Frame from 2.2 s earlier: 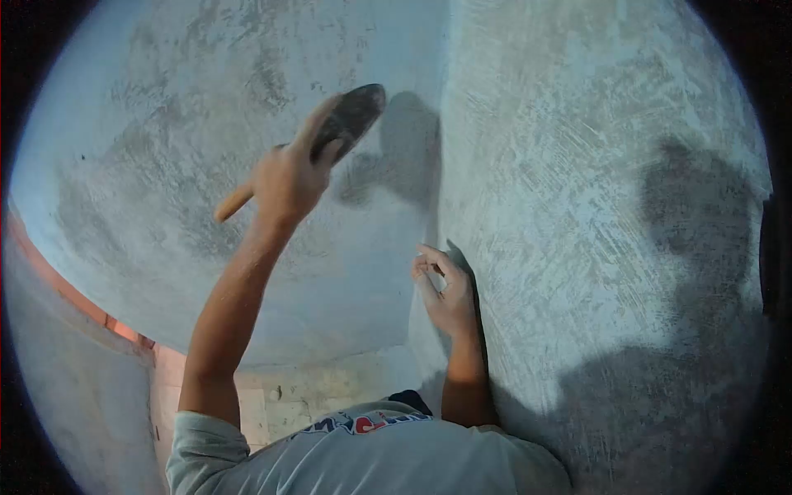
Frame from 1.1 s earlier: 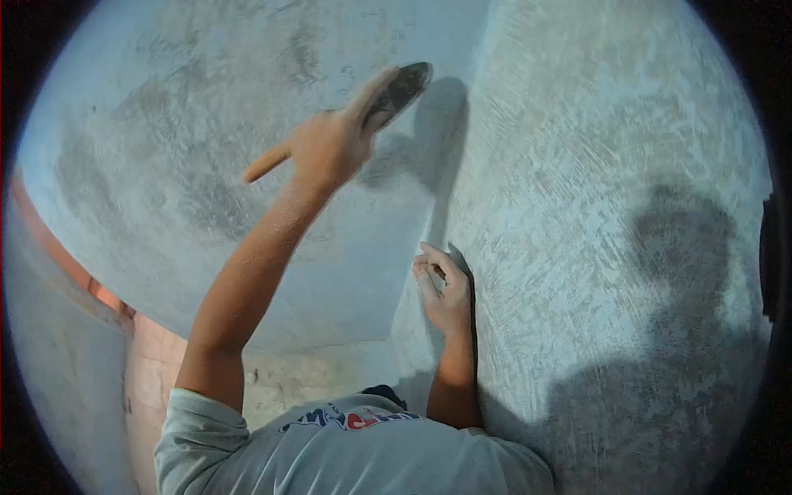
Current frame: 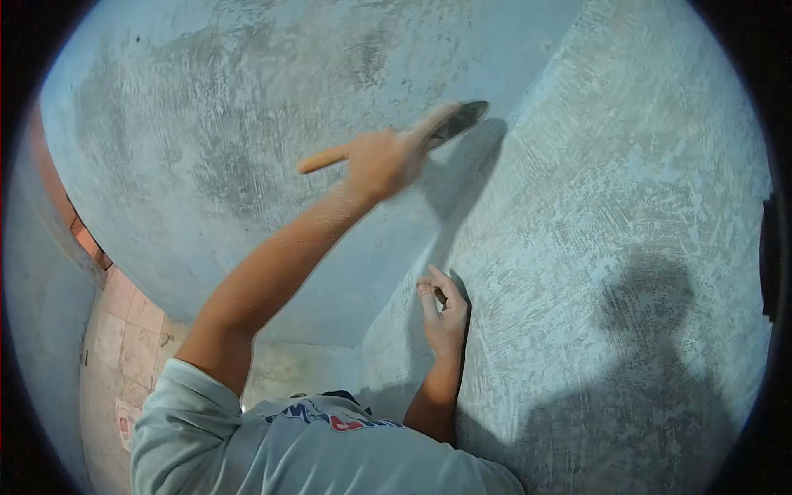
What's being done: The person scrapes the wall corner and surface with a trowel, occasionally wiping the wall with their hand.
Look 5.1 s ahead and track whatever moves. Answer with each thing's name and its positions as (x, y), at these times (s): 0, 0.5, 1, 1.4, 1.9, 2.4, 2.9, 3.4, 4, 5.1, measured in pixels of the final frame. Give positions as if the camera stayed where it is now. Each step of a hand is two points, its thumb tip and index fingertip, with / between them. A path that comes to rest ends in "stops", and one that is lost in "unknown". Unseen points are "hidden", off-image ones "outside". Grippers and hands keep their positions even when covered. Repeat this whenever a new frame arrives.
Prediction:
oval metal trowel with wooden handle: (443, 129) (420, 140) (381, 220) (393, 195) (391, 174) (403, 142) (423, 118) (424, 97) (401, 127) (370, 169)
left hand: (426, 144)/(442, 103) (406, 162)/(413, 119) (371, 226)/(355, 192) (392, 217)/(393, 160) (397, 209)/(426, 161) (408, 181)/(439, 135) (422, 163)/(457, 114) (426, 144)/(460, 96) (401, 170)/(439, 125) (377, 200)/(413, 151)
right hand: (422, 287)/(428, 268) (419, 286)/(425, 267) (346, 298)/(375, 267) (374, 266)/(375, 243) (377, 243)/(368, 234) (386, 227)/(378, 216) (395, 203)/(383, 202) (399, 188)/(382, 196) (376, 214)/(363, 225) (355, 230)/(341, 234)

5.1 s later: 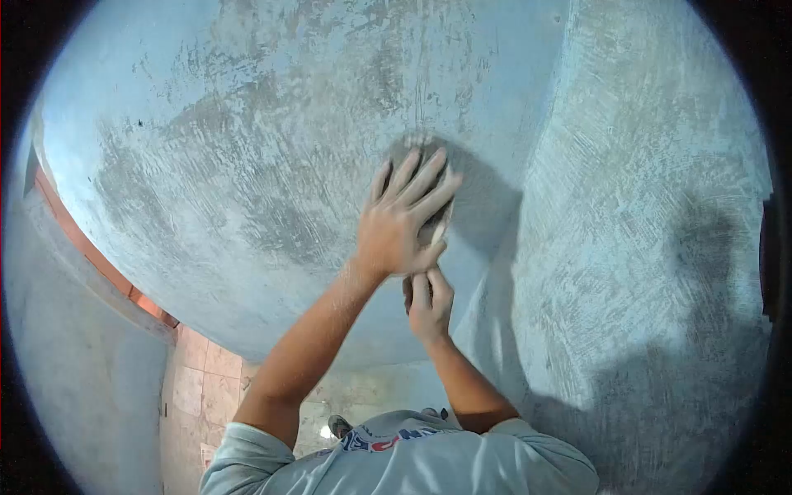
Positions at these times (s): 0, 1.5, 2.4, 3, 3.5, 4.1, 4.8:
oval metal trowel with wooden handle: (421, 196) (430, 204) (413, 193) (403, 229) (403, 230) (424, 192) (460, 80)
left hand: (436, 226)/(460, 168) (444, 229)/(466, 182) (428, 230)/(444, 183) (420, 250)/(432, 204) (418, 253)/(434, 207) (439, 223)/(455, 175) (481, 126)/(498, 78)
right hand: (421, 260)/(407, 267) (433, 270)/(423, 268) (416, 268)/(409, 265) (411, 290)/(401, 290) (412, 290)/(402, 293) (425, 263)/(411, 268) (461, 182)/(445, 199)

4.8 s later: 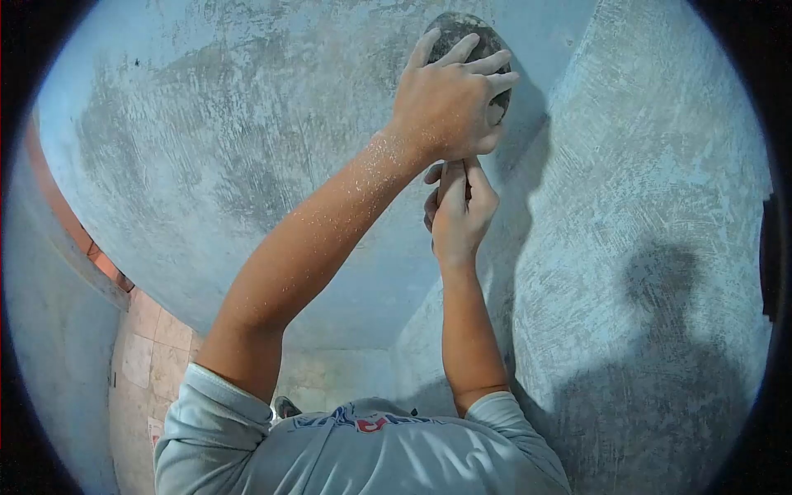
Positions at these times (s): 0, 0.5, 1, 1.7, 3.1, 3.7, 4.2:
oval metal trowel with wooden handle: (470, 77) (477, 92) (468, 108) (452, 136) (483, 92) (477, 107) (487, 91)
left hand: (479, 123)/(505, 82) (483, 140)/(513, 100) (480, 154)/(505, 118) (461, 172)/(491, 136) (481, 144)/(518, 110) (482, 152)/(515, 115) (493, 140)/(523, 101)
right hand: (451, 171)/(433, 183) (456, 189)/(442, 195) (451, 204)/(438, 210) (434, 219)/(426, 222) (439, 185)/(430, 184) (443, 197)/(438, 189) (458, 181)/(449, 178)

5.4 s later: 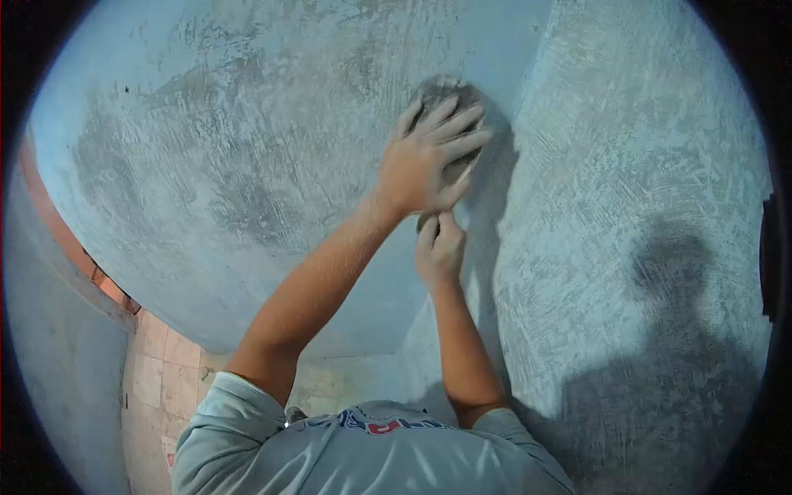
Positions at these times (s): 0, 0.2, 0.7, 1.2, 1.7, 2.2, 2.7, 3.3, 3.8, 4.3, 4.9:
oval metal trowel with wooden handle: (448, 134) (425, 199) (424, 204) (431, 166) (443, 113) (458, 64) (453, 67) (446, 102) (455, 84) (462, 73) (471, 85)
left hand: (461, 174)/(485, 139) (437, 226)/(459, 197) (437, 224)/(460, 192) (446, 198)/(472, 160) (455, 153)/(486, 111) (467, 109)/(495, 68) (465, 110)/(491, 73) (457, 152)/(488, 114) (463, 125)/(494, 90) (467, 117)/(498, 82) (495, 135)/(506, 91)
right hand: (431, 217)/(423, 216) (412, 259)/(407, 253) (414, 256)/(410, 247) (419, 236)/(413, 226) (427, 199)/(421, 190) (438, 153)/(427, 148) (438, 153)/(425, 167) (432, 194)/(421, 202) (432, 173)/(422, 182) (441, 158)/(426, 170) (452, 157)/(479, 140)

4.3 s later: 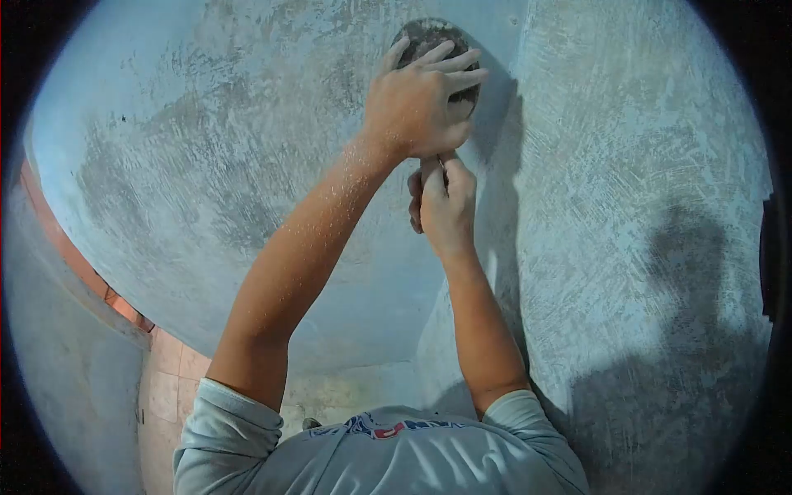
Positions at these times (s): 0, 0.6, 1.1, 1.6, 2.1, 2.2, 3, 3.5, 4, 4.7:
oval metal trowel with wooden handle: (439, 77) (451, 88) (425, 166) (409, 161) (417, 150) (426, 104) (426, 122) (426, 76) (406, 123) (392, 184)
left hand: (449, 121)/(478, 81) (480, 136)/(487, 89) (311, 59)/(316, 25) (291, 63)/(294, 24) stops
right hand: (427, 164)/(413, 177) (438, 163)/(464, 143) (426, 217)/(441, 175) (402, 208)/(421, 167) (408, 201)/(431, 159) (415, 174)/(440, 128) (414, 186)/(438, 140) (416, 153)/(443, 102) (400, 195)/(419, 148) (381, 235)/(401, 193)

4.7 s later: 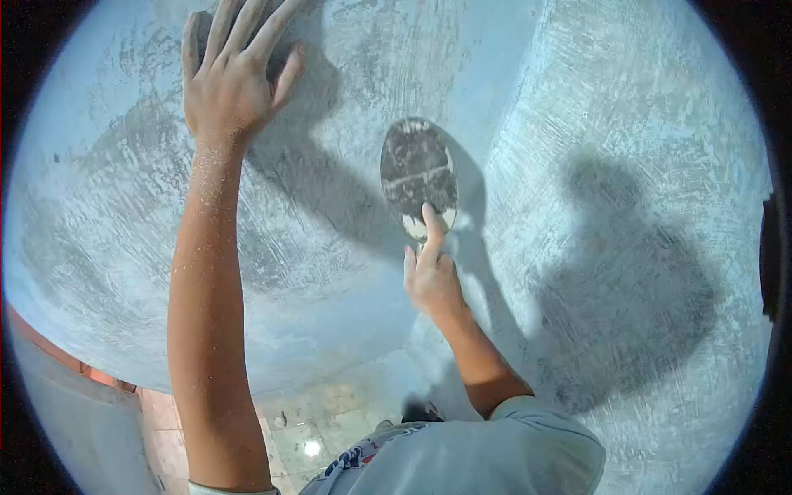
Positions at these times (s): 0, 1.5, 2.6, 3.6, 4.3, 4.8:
oval metal trowel with wooden handle: (420, 183) (426, 143) (430, 136) (422, 142) (417, 234) (417, 233)
right hand: (412, 240)/(436, 192) (420, 226)/(441, 172) (420, 214)/(444, 163) (409, 219)/(434, 176) (407, 268)/(429, 239) (410, 279)/(427, 248)

